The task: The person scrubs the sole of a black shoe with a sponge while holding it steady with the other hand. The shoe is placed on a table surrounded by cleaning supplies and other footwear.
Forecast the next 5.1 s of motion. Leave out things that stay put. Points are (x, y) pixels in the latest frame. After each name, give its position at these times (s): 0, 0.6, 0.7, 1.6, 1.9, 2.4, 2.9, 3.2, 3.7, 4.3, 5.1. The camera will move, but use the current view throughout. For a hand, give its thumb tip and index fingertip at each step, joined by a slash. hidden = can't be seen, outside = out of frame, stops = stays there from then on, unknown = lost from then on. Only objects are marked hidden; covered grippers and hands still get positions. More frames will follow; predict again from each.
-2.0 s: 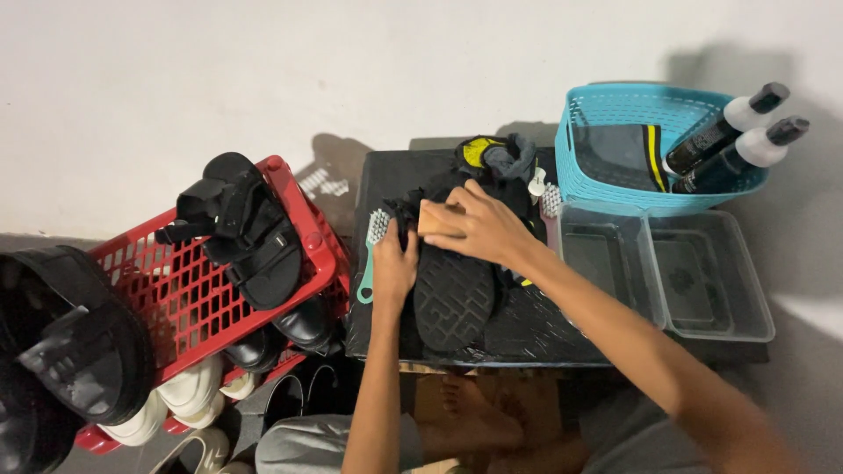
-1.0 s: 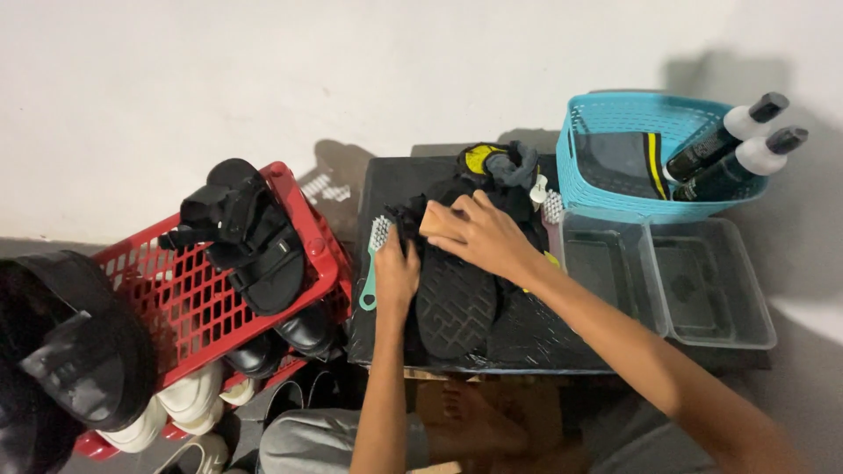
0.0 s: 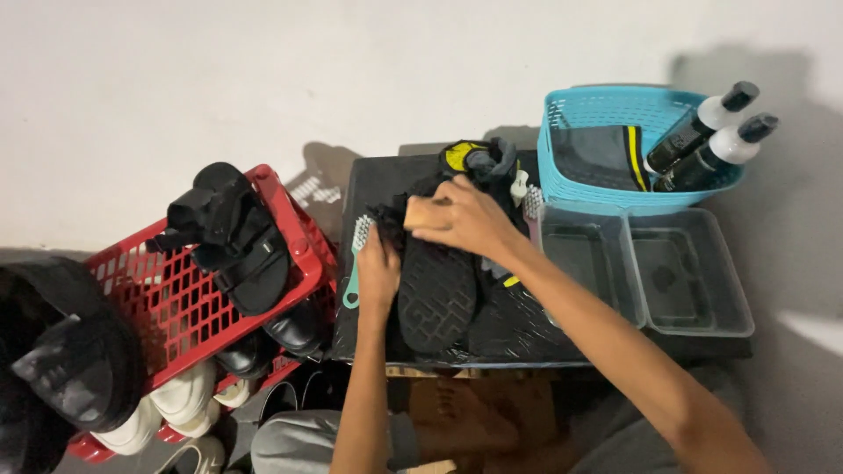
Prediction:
wooden scrub brush: (432, 216) (426, 232) (433, 214) (420, 209) (427, 211) (431, 212) (438, 202) (438, 212) (445, 219) (464, 216) (467, 215)
right hand: (412, 236)/(435, 215) (411, 258)/(429, 232) (414, 232)/(436, 212) (402, 227)/(421, 208) (432, 234)/(416, 180) (443, 234)/(429, 205) (449, 226)/(433, 185) (454, 233)/(429, 195) (464, 227)/(435, 191) (481, 217)/(453, 184) (488, 226)/(461, 191)

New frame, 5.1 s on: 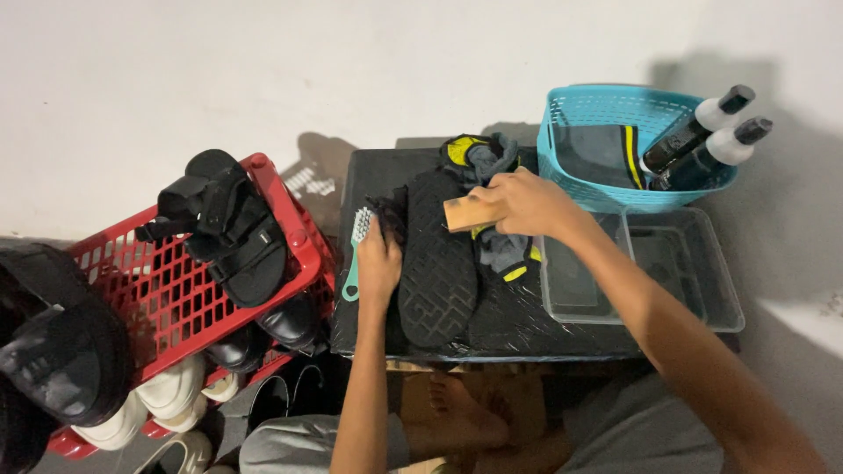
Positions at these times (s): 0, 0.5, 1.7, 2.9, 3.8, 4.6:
wooden scrub brush: (476, 212) (477, 212) (455, 208) (441, 216) stops
right hand: (497, 223)/(470, 188) (502, 226)/(475, 189) (468, 216)/(451, 194) (426, 241)/(430, 223) (421, 239)/(434, 217) (428, 225)/(437, 206)

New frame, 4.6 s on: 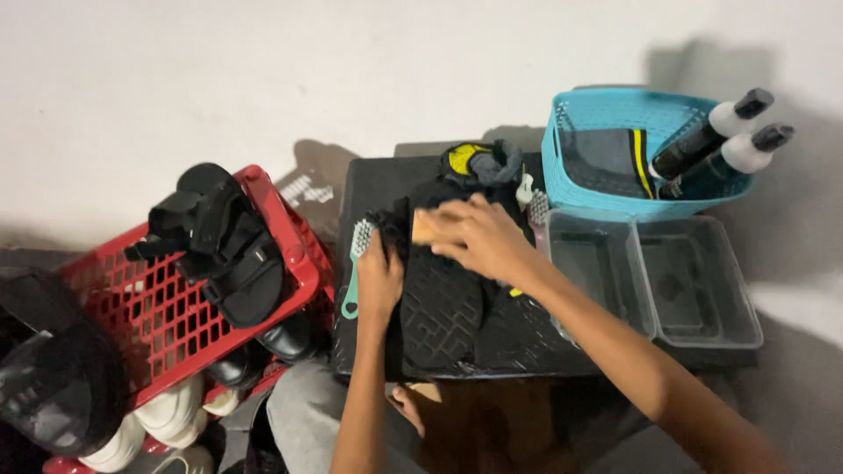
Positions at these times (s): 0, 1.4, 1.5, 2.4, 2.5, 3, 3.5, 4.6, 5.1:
wooden scrub brush: (441, 229) (437, 225) (433, 246) (441, 242) (441, 244) (446, 234) (449, 224) (462, 225) (452, 198)
right hand: (429, 242)/(439, 222) (431, 249)/(434, 227) (432, 269)/(425, 246) (452, 267)/(429, 233) (451, 268)/(430, 240) (457, 249)/(418, 234) (464, 231)/(428, 208) (466, 245)/(442, 239) (454, 222)/(455, 172)

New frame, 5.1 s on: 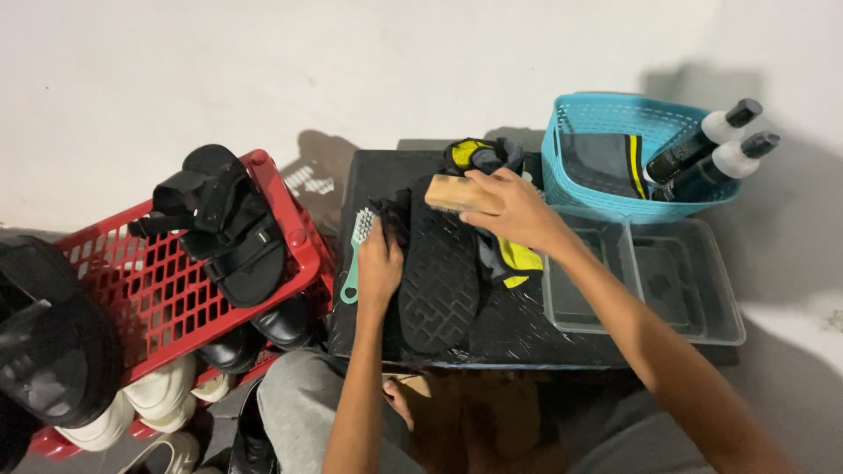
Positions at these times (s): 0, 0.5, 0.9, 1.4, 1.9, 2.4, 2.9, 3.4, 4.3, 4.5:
wooden scrub brush: (462, 196) (487, 212) (487, 212) (478, 231) (477, 233) (480, 220) (475, 217) (463, 226) (449, 216) (441, 237)
right hand: (463, 219)/(465, 171) (489, 239)/(485, 198) (486, 238)/(484, 197) (484, 253)/(477, 207) (485, 257)/(471, 211) (482, 243)/(471, 197) (473, 243)/(475, 205) (463, 249)/(462, 209) (449, 245)/(449, 203) (447, 264)/(440, 216)

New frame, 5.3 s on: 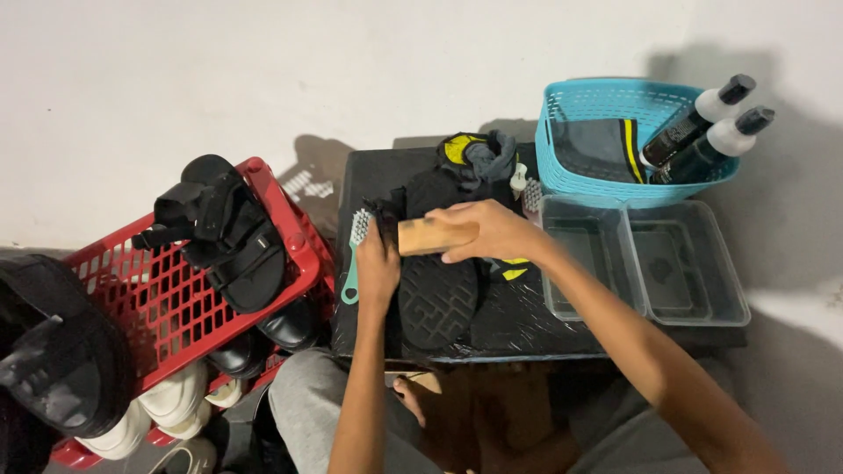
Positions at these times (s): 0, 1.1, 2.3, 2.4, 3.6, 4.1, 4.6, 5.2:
wooden scrub brush: (436, 236) (447, 218) (441, 228) (437, 220) (456, 214) (478, 217) (471, 217) (478, 217)
right hand: (440, 265)/(430, 213) (446, 241)/(432, 203) (447, 254)/(430, 218) (441, 247)/(424, 215) (460, 237)/(450, 202) (483, 236)/(464, 205) (479, 238)/(457, 204) (487, 238)/(462, 204)

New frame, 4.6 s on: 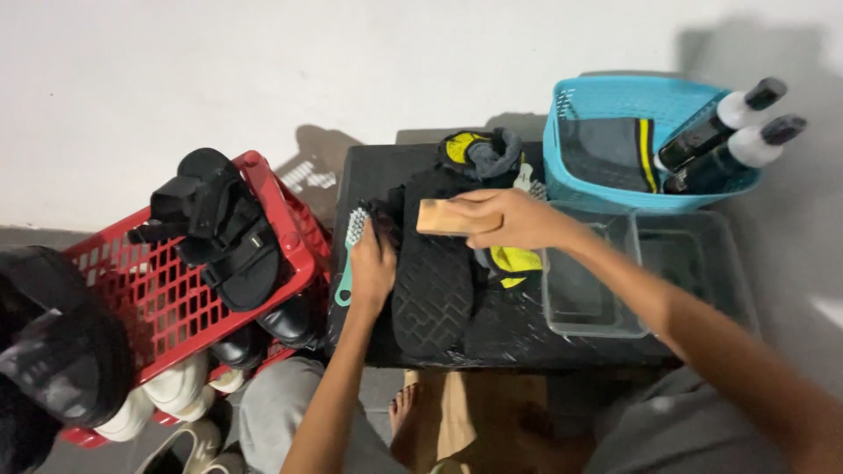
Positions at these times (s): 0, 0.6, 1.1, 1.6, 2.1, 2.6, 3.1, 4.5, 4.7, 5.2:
wooden scrub brush: (458, 219) (466, 219) (476, 203) (476, 221) (468, 198) (451, 228) (447, 221) (446, 209) (446, 214) (446, 200)
right hand: (466, 242)/(445, 205) (473, 242)/(450, 205) (479, 230)/(464, 191) (483, 244)/(460, 211) (470, 222)/(464, 180) (453, 254)/(437, 211) (453, 248)/(434, 205) (443, 216)/(452, 209) (447, 212)/(452, 188) (456, 216)/(457, 163)

